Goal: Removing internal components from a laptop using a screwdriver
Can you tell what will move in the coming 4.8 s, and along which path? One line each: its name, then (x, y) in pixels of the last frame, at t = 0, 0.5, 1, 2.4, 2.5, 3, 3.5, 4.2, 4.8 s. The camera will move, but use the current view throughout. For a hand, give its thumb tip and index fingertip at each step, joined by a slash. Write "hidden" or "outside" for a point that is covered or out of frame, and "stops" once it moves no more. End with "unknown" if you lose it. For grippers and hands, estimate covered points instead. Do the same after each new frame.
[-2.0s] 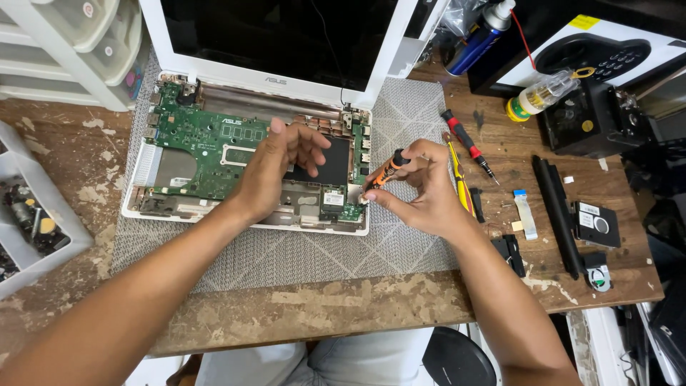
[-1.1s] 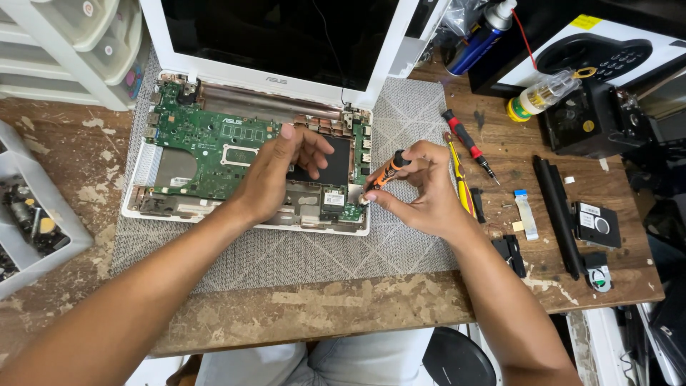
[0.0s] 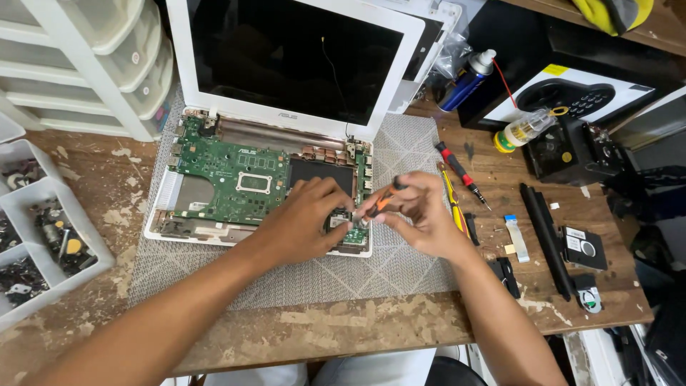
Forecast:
orange and black precision screwdriver: (379, 204) (392, 188) (377, 188) (371, 196) (369, 197) (365, 195) (366, 194) (373, 180) (366, 181)
left hand: (343, 228)/(347, 214) (344, 229)/(352, 206) (346, 232)/(345, 212) (344, 232)/(342, 212) (344, 232)/(342, 213) (342, 235)/(341, 214) (324, 222)/(349, 183) (390, 188)/(395, 171) (378, 182)/(380, 174)
right hand: (378, 221)/(396, 176) (380, 204)/(428, 162) (369, 203)/(405, 172) (358, 201)/(392, 180) (355, 202)/(389, 184) (355, 206)/(380, 183) (348, 214)/(369, 180) (349, 207)/(360, 150) (353, 216)/(349, 181)

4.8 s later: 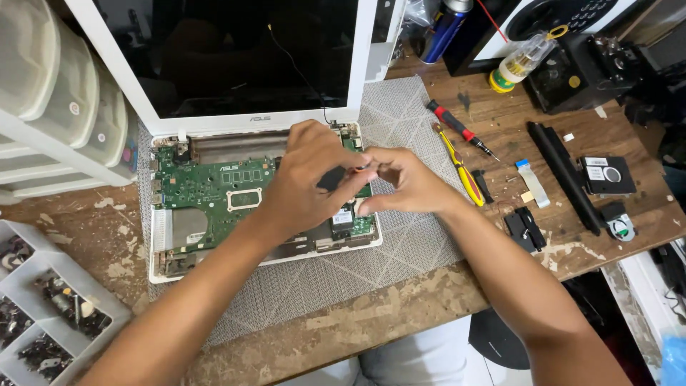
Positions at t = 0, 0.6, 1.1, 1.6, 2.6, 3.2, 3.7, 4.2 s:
orange and black precision screwdriver: (355, 174) (359, 179) (358, 170) (361, 174) (393, 129) (398, 125) (375, 165) (376, 174)
left hand: (367, 173)/(367, 165) (379, 192)/(373, 167) (367, 179)/(369, 159) (371, 178)/(372, 164) (362, 179)/(361, 178) (361, 179)/(360, 176) (360, 191)/(357, 196) (348, 197)/(344, 202)
right hand: (350, 211)/(337, 176) (356, 198)/(352, 188) (359, 195)/(350, 184) (361, 191)/(347, 187) (387, 143)/(390, 122) (390, 129)/(400, 118) (364, 191)/(363, 173) (364, 199)/(364, 180)

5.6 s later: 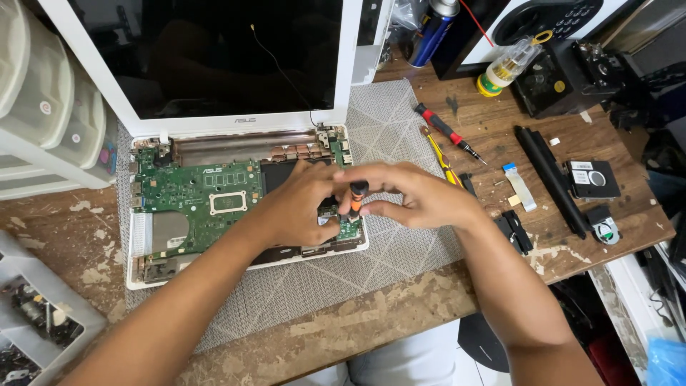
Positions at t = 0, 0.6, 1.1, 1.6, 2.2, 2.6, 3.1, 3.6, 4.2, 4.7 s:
orange and black precision screwdriver: (356, 203) (369, 151) (363, 138) (390, 114) (374, 129) (360, 142) (356, 149) (345, 156) (344, 155) (349, 144)
white ASUS laptop with exposed motherboard: (244, 133) (244, 133) (244, 133) (246, 132) (249, 147) stops
left hand: (335, 224)/(343, 216) (346, 217)/(343, 212) (340, 167)/(331, 188) (349, 194)/(322, 210) (333, 233)/(300, 245) (338, 196)/(328, 178) (335, 195)/(326, 175) (332, 196)/(325, 178) (332, 196)/(327, 176) (332, 196)/(331, 174)
right hand: (364, 214)/(332, 180) (368, 176)/(385, 99) (353, 160)/(384, 94) (375, 130)/(417, 72) (366, 151)/(396, 95) (352, 162)/(379, 113) (341, 165)/(368, 123) (336, 171)/(350, 136) (337, 174)/(352, 136) (339, 164)/(358, 117)

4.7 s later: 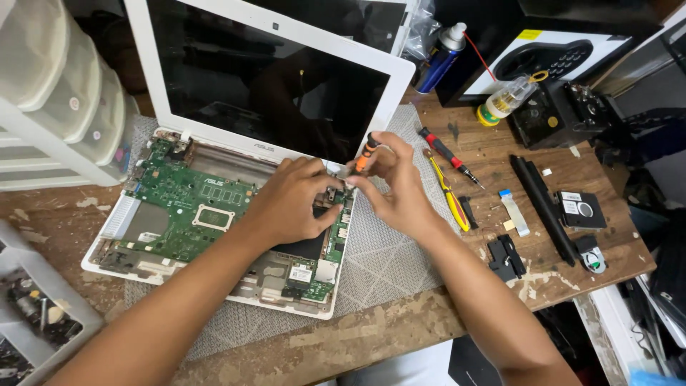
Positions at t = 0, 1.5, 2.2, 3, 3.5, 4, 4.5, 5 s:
orange and black precision screwdriver: (362, 161) (360, 164) (358, 167) (361, 171) (362, 170) (382, 151) (371, 164) (368, 168)
left hand: (340, 209)/(341, 188) (338, 210)/(335, 196) (333, 201)/(331, 197) (332, 190)/(328, 192) (332, 190)/(330, 192) (338, 190)/(336, 186) (333, 195)/(336, 190) (334, 194)/(333, 191)
right hand: (351, 179)/(374, 136) (355, 182)/(374, 132) (354, 182)/(369, 137) (350, 192)/(373, 145) (359, 185)/(374, 148) (376, 169)/(416, 123) (356, 179)/(393, 136) (354, 179)/(389, 140)

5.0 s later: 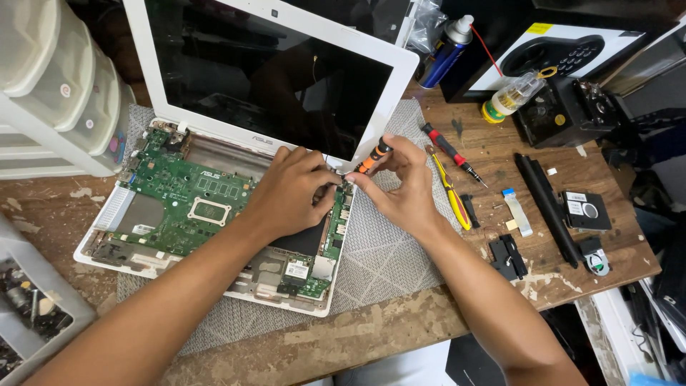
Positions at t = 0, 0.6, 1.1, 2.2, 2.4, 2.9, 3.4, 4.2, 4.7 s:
orange and black precision screwdriver: (368, 163) (363, 169) (361, 163) (368, 158) (368, 159) (366, 158) (362, 165) (394, 140) (394, 146)
left hand: (332, 189)/(332, 186) (334, 189)/(332, 187) (334, 188)/(331, 186) (336, 192)/(338, 186) (335, 193)/(339, 186) (334, 193)/(338, 186) (336, 193)/(335, 187) (345, 188)/(345, 180) (343, 181)/(342, 184)
right hand: (354, 174)/(390, 135) (349, 176)/(380, 145) (351, 181)/(377, 139) (357, 175)/(393, 130) (358, 175)/(394, 131) (356, 175)/(394, 130) (351, 183)/(373, 137) (385, 152)/(438, 100) (390, 150)/(436, 107)

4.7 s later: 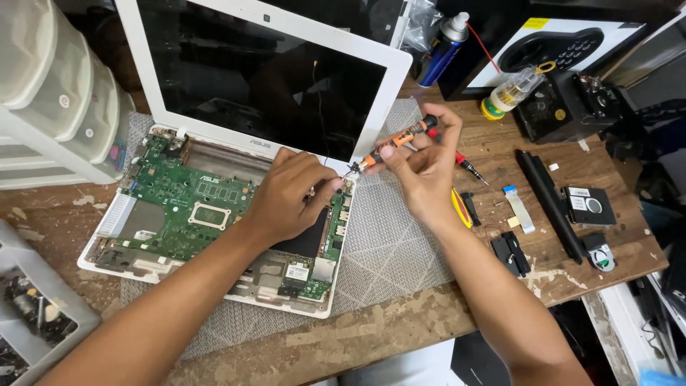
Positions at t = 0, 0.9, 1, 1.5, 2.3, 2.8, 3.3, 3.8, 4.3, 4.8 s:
orange and black precision screwdriver: (390, 146) (377, 163) (379, 162) (382, 161) (367, 179) (363, 184) stops
left hand: (340, 183)/(338, 186) (345, 206)/(344, 182) (345, 206)/(342, 183) (336, 217)/(337, 181) (326, 199)/(326, 213) (326, 200)/(324, 214) (324, 202)/(324, 213) (325, 201)/(324, 213) (326, 202)/(330, 210) (324, 208)/(333, 213)
right hand: (386, 151)/(431, 106) (382, 171)/(404, 114) (383, 169)/(406, 112) (375, 176)/(418, 110) (356, 189)/(388, 156) (357, 194)/(384, 164) (358, 192)/(393, 163) (352, 194)/(383, 162) stops

